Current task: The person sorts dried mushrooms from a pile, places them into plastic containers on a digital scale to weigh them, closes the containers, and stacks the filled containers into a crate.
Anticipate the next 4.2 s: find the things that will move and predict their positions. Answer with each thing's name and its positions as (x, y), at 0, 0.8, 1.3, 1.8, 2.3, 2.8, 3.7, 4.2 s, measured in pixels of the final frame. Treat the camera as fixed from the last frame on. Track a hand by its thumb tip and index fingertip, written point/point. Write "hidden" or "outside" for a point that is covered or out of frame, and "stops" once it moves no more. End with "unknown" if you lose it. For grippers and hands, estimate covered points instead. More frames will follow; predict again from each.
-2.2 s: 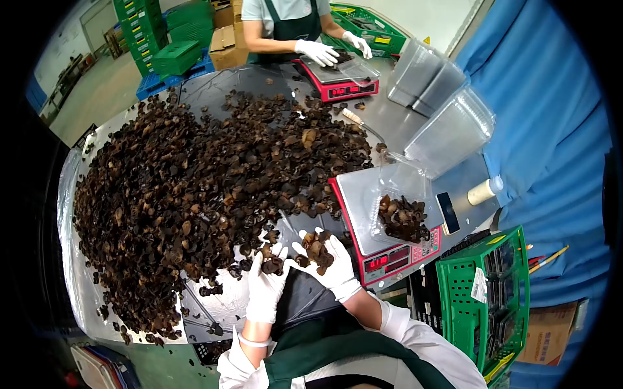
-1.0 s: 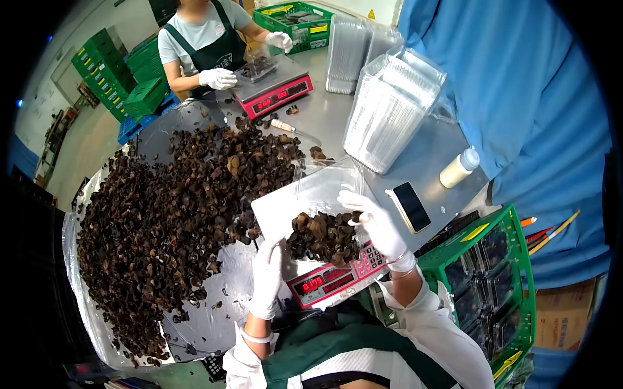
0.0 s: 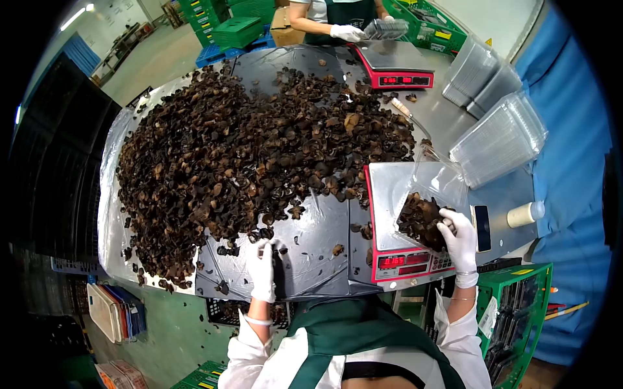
left hand: (270, 248)/(267, 245) (376, 206)/(377, 201) (360, 208)/(363, 200) (327, 247)/(325, 243) (332, 215)/(325, 201) (341, 187)/(341, 188) (380, 217)/(381, 202) (404, 234)/(407, 219)
right hand: (441, 227)/(443, 214) (460, 243)/(464, 236) (477, 227)/(482, 216) (451, 242)/(454, 241) (458, 246)/(461, 237) (459, 246)/(463, 237) (464, 207)/(471, 196) (419, 236)/(426, 234)

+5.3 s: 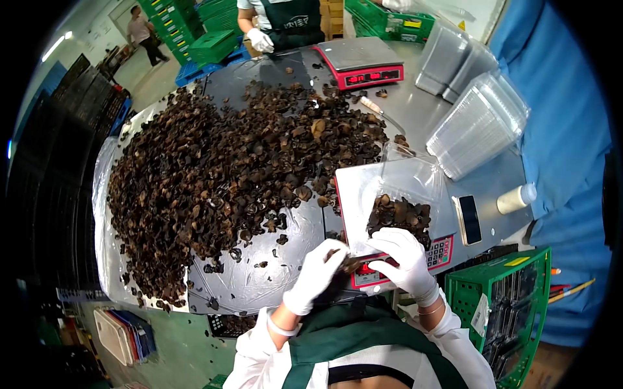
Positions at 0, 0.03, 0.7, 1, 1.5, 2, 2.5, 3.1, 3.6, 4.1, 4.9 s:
clear plastic clamshell container: (403, 207) (403, 207) (403, 207) (403, 207) (403, 207) (403, 207) (403, 223) (386, 236) (382, 270) (542, 317) (501, 374)
left hand: (343, 253)/(344, 253) (332, 261)/(332, 262) (285, 220)/(277, 217) (277, 216)/(274, 212) (351, 224)/(350, 217) (344, 220)/(344, 210) (357, 232)/(361, 223) (349, 253)/(346, 252) (346, 235)/(346, 221) (407, 249)/(414, 233) (393, 244)/(391, 234)
right hand: (372, 264)/(374, 244) (376, 259)/(378, 240) (409, 247)/(411, 236) (428, 253)/(432, 244) (431, 255)/(436, 247) (450, 234)/(461, 217) (437, 240)/(445, 225) (415, 260)/(417, 244) (424, 274)/(434, 251) (543, 332)/(561, 324) (514, 364)/(522, 365)

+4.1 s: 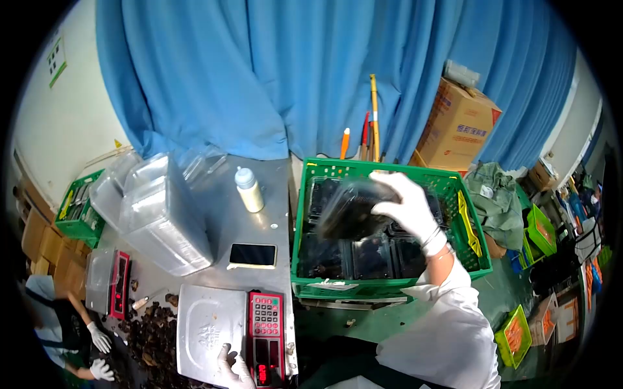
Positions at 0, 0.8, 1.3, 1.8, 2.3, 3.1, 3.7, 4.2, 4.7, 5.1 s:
clear plastic clamshell container: (355, 209) (435, 209) hidden hidden hidden hidden hidden hidden hidden hidden
clear plastic clamshell container: hidden hidden hidden (169, 217) (218, 329) (223, 325) stops
left hand: (238, 358)/(227, 348) (236, 363)/(231, 357) outside/(252, 388) outside outside outside outside unknown
right hand: (375, 210)/(375, 177) (427, 195)/(432, 181) (151, 212)/(143, 201) (151, 194)/(156, 188) (246, 357)/(239, 352) outside outside outside unknown

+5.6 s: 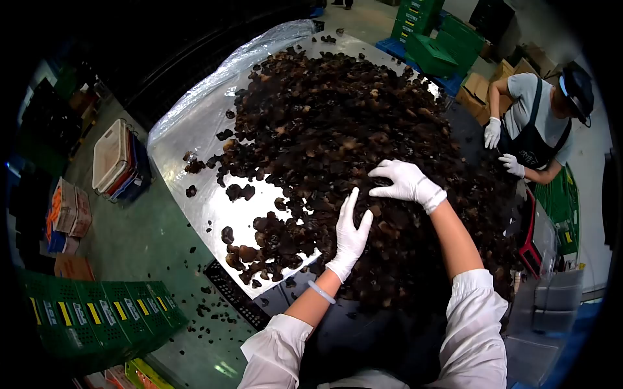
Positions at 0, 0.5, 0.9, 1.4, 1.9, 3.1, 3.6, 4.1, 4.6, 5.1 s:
handful of dried mushrooms: hidden hidden hidden hidden (383, 367) (421, 363) outside (470, 388) stops
left hand: (370, 212)/(354, 189) (427, 269)/(424, 237) (414, 301)/(416, 268) (384, 340)/(401, 331) (346, 361)/(362, 353) (403, 348)/(411, 342) outside/(487, 382) (379, 347)/(380, 337) (351, 355)/(352, 346) (344, 355)/(354, 346)
right hand: (371, 194)/(372, 174) (440, 242)/(438, 225) (429, 271)/(434, 252) (403, 343)/(413, 330) (397, 376)/(404, 366) (437, 368)/(436, 354) outside/(485, 386) (474, 370)/(487, 360) outside/(490, 385) (392, 373)/(402, 365)

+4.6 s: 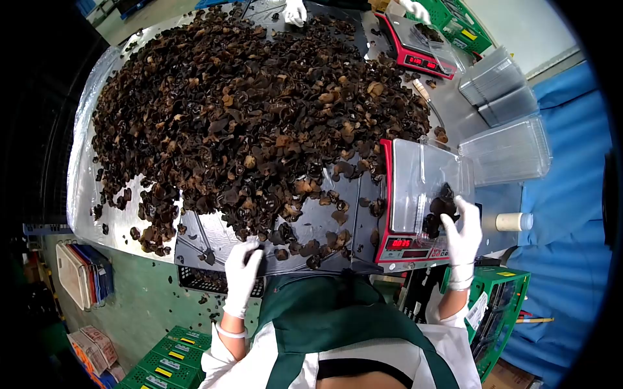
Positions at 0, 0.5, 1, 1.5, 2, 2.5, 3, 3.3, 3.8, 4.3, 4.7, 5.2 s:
small handful of dried mushrooms: hidden (337, 245) (329, 244) (321, 242) (318, 223) (320, 230) (323, 235) (320, 233) (315, 229) (310, 225) (313, 226) (318, 227)
left hand: (260, 255)/(255, 246) (265, 260)/(262, 245) (270, 250)/(266, 231) (284, 248)/(287, 236) (275, 263)/(281, 252) (235, 263)/(220, 245) (260, 261)/(257, 248) (259, 262)/(254, 250) (279, 238)/(280, 228) (227, 258)/(221, 253) (270, 258)/(251, 232) (273, 247)/(278, 233)
right hand: (447, 215)/(458, 200) (334, 250)/(333, 236) (319, 242)/(318, 230) (315, 244)/(316, 242) (311, 215)/(306, 214) (289, 240)/(278, 222) (318, 236)/(313, 225) (289, 246)/(294, 220) (299, 240)/(298, 226) (306, 236)/(306, 211) (282, 262)/(277, 232) (311, 219)/(307, 213)

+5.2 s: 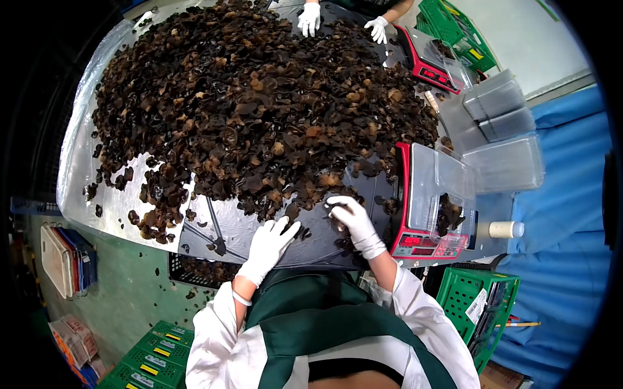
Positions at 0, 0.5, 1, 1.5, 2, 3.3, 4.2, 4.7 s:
small handful of dried mushrooms: (340, 220) (342, 238) (348, 229) (355, 219) (479, 217) hidden hidden hidden
left hand: (291, 238)/(298, 224) (263, 223)/(272, 216) (301, 240)/(311, 228) (315, 217)/(313, 206) (462, 205)/(459, 193) (279, 163)/(254, 137) (319, 249)/(328, 232) (300, 236)/(301, 219)
right hand: (334, 211)/(329, 206) (339, 248)/(342, 227) (340, 249)/(330, 231) (344, 225)/(342, 209) (471, 218)/(479, 206) (297, 178)/(303, 116) (349, 236)/(350, 209) (360, 230)/(360, 213)

